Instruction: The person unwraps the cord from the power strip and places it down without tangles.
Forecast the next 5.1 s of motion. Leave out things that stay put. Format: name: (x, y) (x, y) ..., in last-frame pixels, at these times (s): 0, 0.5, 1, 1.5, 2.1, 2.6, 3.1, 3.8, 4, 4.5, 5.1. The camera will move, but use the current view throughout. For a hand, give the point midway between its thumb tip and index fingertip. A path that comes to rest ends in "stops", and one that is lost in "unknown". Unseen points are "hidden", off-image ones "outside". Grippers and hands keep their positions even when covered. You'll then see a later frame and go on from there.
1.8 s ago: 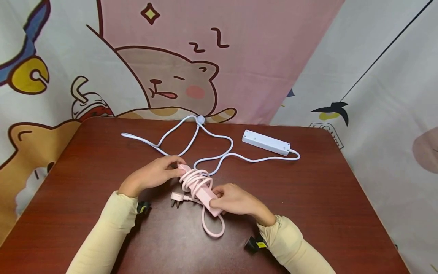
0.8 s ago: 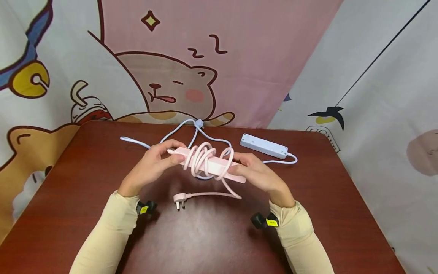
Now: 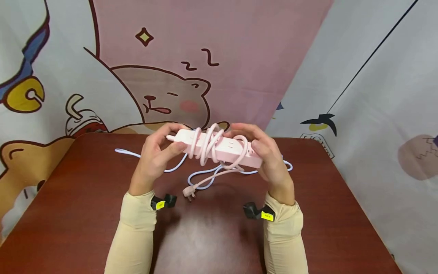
pink power strip with cord: (216, 148) (214, 144) (209, 139) (206, 134) (199, 129) (201, 133) (205, 139) (205, 140) (204, 139) (200, 133) (194, 130)
left hand: (192, 137) (188, 135) (186, 134) (183, 131) (174, 126) (176, 129) (180, 133) (183, 135) (183, 134) (177, 130) (171, 127)
right hand: (244, 134) (245, 136) (246, 136) (242, 145) (244, 144) (250, 138) (255, 133) (260, 129) (261, 130) (265, 132) (270, 134)

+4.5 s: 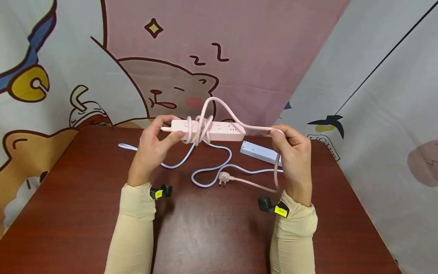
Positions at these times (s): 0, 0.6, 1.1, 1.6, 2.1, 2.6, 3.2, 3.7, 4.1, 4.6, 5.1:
pink power strip with cord: (208, 130) (202, 126) (199, 123) (197, 121) (193, 117) (194, 119) (199, 123) (197, 122) (196, 121) (198, 122) (202, 126)
left hand: (184, 126) (178, 123) (174, 121) (173, 120) (168, 116) (170, 117) (173, 120) (171, 119) (171, 119) (172, 120) (176, 122)
right hand: (275, 131) (282, 133) (281, 139) (266, 152) (268, 157) (268, 149) (249, 148) (243, 155) (245, 159) (242, 150) (246, 141)

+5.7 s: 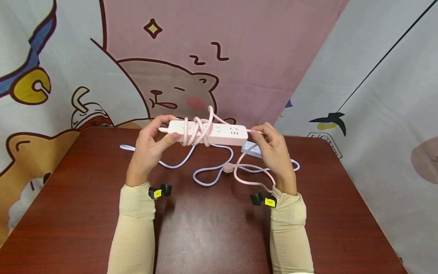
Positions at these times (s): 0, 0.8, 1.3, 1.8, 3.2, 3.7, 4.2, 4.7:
pink power strip with cord: (207, 133) (208, 135) (203, 127) (198, 124) (198, 123) (202, 129) (205, 134) (207, 138)
left hand: (183, 127) (185, 129) (180, 124) (175, 122) (173, 121) (178, 125) (182, 128) (185, 132)
right hand: (256, 132) (262, 129) (265, 131) (267, 140) (258, 145) (263, 138) (270, 131) (282, 126)

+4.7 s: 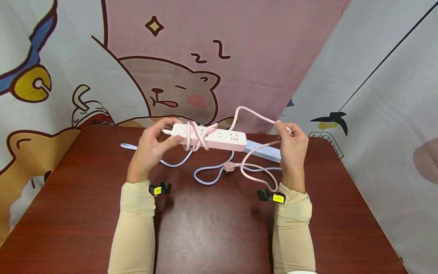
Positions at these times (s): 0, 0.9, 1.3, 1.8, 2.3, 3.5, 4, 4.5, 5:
pink power strip with cord: (209, 137) (204, 135) (198, 124) (196, 120) (204, 126) (201, 121) (195, 115) (193, 114) (199, 119)
left hand: (186, 131) (186, 131) (177, 122) (171, 120) (182, 124) (178, 121) (169, 115) (168, 115) (174, 117)
right hand: (283, 125) (319, 121) (317, 126) (299, 126) (260, 125) (240, 139) (242, 150) (238, 152) (243, 146)

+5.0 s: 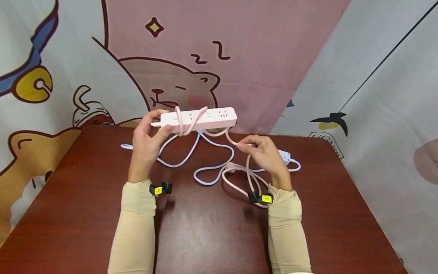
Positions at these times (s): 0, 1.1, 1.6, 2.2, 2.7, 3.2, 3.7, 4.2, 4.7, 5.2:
pink power strip with cord: (198, 119) (211, 136) (209, 133) (205, 131) (200, 121) (197, 116) (195, 115) (199, 119) (205, 127) (209, 137)
left hand: (173, 118) (190, 130) (187, 129) (186, 128) (179, 121) (174, 117) (172, 117) (175, 119) (184, 125) (189, 131)
right hand: (243, 146) (267, 129) (268, 128) (269, 129) (262, 137) (254, 152) (250, 154) (251, 147) (257, 140) (264, 134)

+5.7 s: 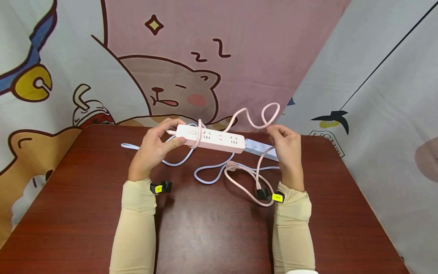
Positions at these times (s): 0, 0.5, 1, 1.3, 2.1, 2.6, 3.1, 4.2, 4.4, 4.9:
pink power strip with cord: (210, 139) (209, 140) (206, 134) (204, 130) (198, 123) (195, 118) (193, 113) (212, 150) (210, 151) (210, 156)
left hand: (191, 132) (190, 133) (187, 129) (185, 126) (178, 121) (174, 118) (170, 115) (196, 142) (197, 143) (194, 154)
right hand: (272, 127) (280, 124) (283, 127) (282, 129) (273, 143) (263, 157) (258, 155) (279, 128) (277, 128) (264, 137)

